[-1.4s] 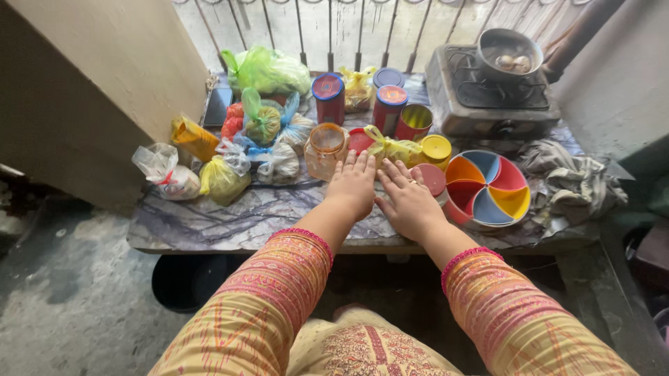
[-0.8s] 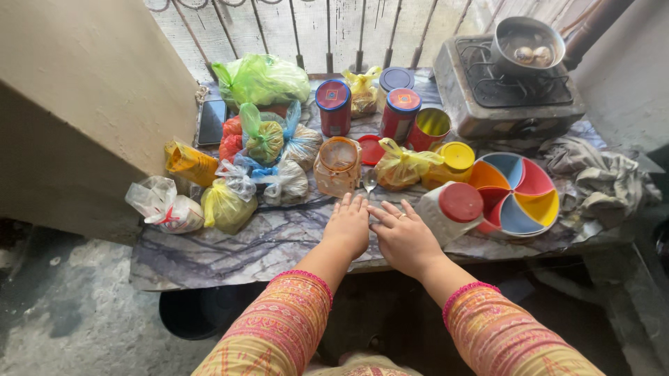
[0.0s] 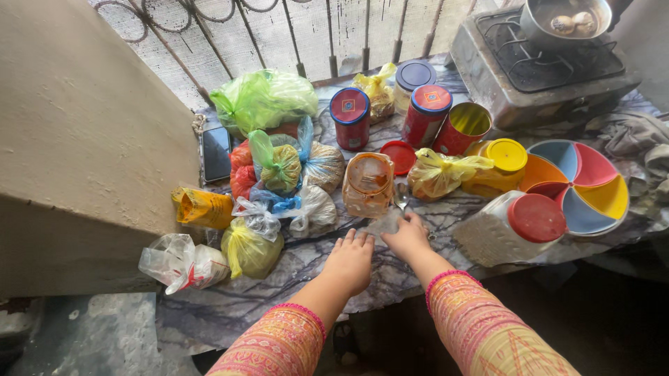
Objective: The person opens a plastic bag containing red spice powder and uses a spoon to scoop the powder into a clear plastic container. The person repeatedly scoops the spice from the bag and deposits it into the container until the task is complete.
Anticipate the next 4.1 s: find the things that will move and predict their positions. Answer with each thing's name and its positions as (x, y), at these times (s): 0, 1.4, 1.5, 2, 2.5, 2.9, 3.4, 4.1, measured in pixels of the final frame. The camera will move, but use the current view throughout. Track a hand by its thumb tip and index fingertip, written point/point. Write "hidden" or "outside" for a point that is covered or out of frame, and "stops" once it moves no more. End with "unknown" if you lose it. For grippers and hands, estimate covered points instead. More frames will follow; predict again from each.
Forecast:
yellow plastic bag of red spice powder: (439, 174) (439, 174) (439, 174) (439, 174) (439, 174) (450, 180) (414, 213) (409, 224)
metal spoon: (401, 203) (358, 182) (358, 179) (367, 178) (361, 170) stops
left hand: (361, 266)/(369, 236) (336, 186)/(340, 184) (341, 184)/(344, 182) (356, 177)/(357, 171) (449, 179)/(448, 148) (447, 185)/(444, 177) (418, 215)/(408, 208) (399, 233)/(396, 232)
right hand: (382, 236)/(399, 220) (417, 232)/(419, 232) (430, 234)/(434, 237) (450, 233)/(452, 235) (442, 226)/(439, 215) (455, 226)/(453, 208) (424, 220)/(418, 216) (419, 227)/(419, 224)

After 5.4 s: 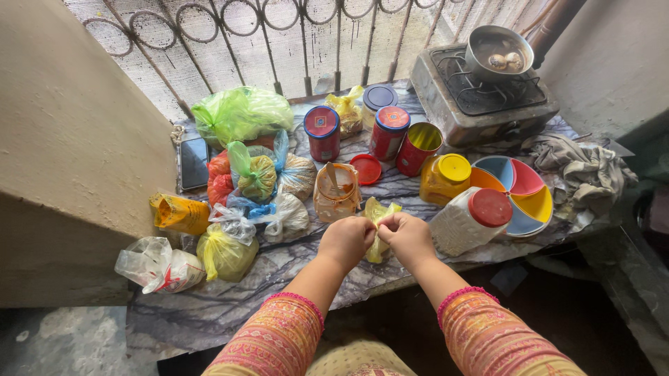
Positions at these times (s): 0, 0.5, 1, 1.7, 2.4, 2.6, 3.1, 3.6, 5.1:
left hand: (375, 230)/(369, 233) (368, 227)/(366, 224) (374, 232)/(367, 234) (365, 232)/(361, 228) (368, 242)/(373, 239) (357, 228)/(367, 215) (375, 221)/(376, 213) (366, 222)/(362, 218) (364, 214)/(363, 207)
right hand: (379, 228)/(380, 225) (381, 227)/(381, 227) (380, 232)/(382, 234) (390, 216)/(387, 218) (397, 208)/(394, 211) (393, 208)/(390, 210) (399, 200)/(394, 194) (383, 230)/(385, 229) (400, 207)/(403, 195)

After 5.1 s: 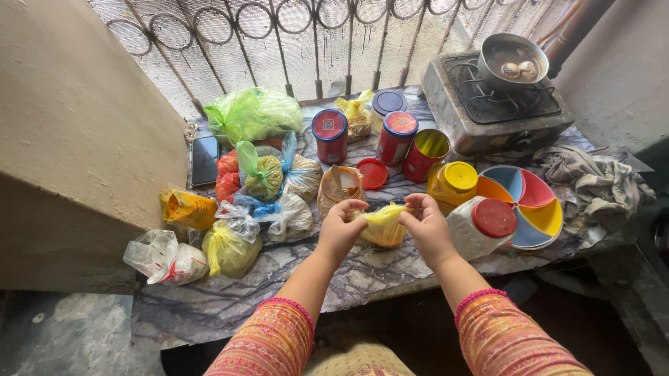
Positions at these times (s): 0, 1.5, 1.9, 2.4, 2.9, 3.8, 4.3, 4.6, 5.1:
yellow plastic bag of red spice powder: (384, 227) (386, 225) (385, 230) (377, 230) (384, 231) (383, 236) (385, 236) (383, 251) (382, 251)
left hand: (365, 219)/(364, 211) (360, 206)/(359, 209) (356, 232)/(345, 229) (350, 228)/(343, 218) (358, 218)/(353, 214) (359, 222)/(357, 219) (358, 221)/(356, 212) (367, 237)/(359, 230) (355, 236)/(361, 239)
right hand: (401, 214)/(406, 201) (410, 219)/(413, 216) (421, 220)/(423, 209) (412, 212)/(408, 203) (419, 214)/(417, 206) (409, 220)/(412, 212) (411, 217)/(409, 211) (405, 232)/(406, 234) (413, 243)/(410, 241)

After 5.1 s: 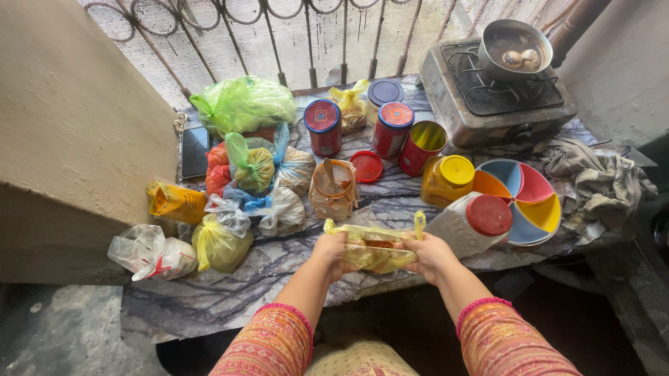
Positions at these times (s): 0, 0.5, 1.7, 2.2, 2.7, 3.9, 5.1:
left hand: (347, 233)/(353, 236) (331, 228)/(339, 225) (319, 232)/(317, 236) (354, 253)/(336, 238) (347, 241)/(343, 232) (341, 229)/(344, 223) (346, 267)/(339, 263)
right hand: (406, 240)/(403, 238) (424, 224)/(420, 225) (396, 248)/(399, 226) (392, 249)/(398, 225) (403, 237)/(394, 239) (406, 229)/(401, 221) (402, 264)/(397, 260)

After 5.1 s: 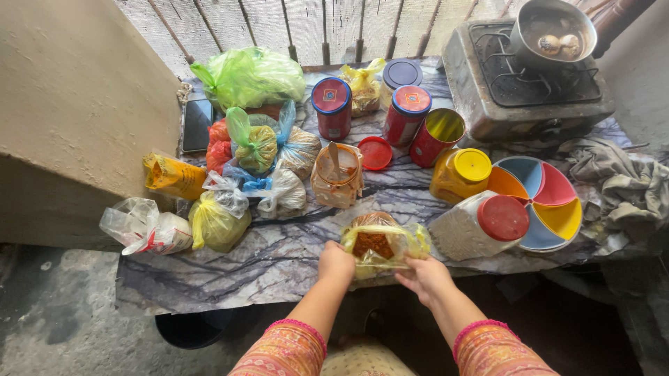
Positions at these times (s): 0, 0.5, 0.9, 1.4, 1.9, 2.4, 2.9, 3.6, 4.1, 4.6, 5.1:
metal spoon: (334, 159) (334, 159) (334, 159) (334, 159) (334, 159) (334, 159) (334, 159) (334, 159) (338, 145) (341, 178) (345, 218)
left hand: (348, 254)/(341, 249) (335, 241)/(346, 240) (348, 238)/(329, 227) (360, 232)/(345, 223) (342, 226)/(352, 228) (345, 217)/(354, 222) (346, 230)/(322, 236) (336, 238)/(333, 241) (345, 147)/(334, 132) (356, 162)/(350, 167) (319, 216)/(323, 214)
right hand: (407, 257)/(403, 251) (426, 240)/(409, 241) (393, 248)/(419, 235) (409, 219)/(405, 217) (408, 218)/(396, 223) (412, 208)/(402, 213) (404, 222)/(417, 222) (412, 237)/(408, 231) (404, 236)/(412, 227) (407, 239)/(427, 226) (404, 236)/(407, 233)

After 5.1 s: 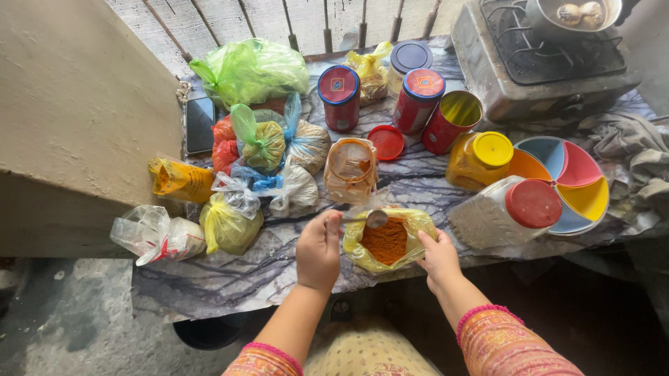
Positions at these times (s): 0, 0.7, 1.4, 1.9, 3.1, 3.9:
metal spoon: (361, 218) (358, 234) (329, 189) (328, 165) (348, 231) (346, 226)
left hand: (335, 219)/(338, 216) (332, 235)/(341, 234) (287, 197)/(300, 196) (315, 177)/(313, 169) (329, 229)/(330, 227) (313, 223)/(323, 224)
right hand: (421, 232)/(423, 228) (422, 236)/(426, 230) (414, 231)/(414, 223) (411, 233)/(412, 224) (400, 252)/(397, 250) (403, 249)/(406, 248)

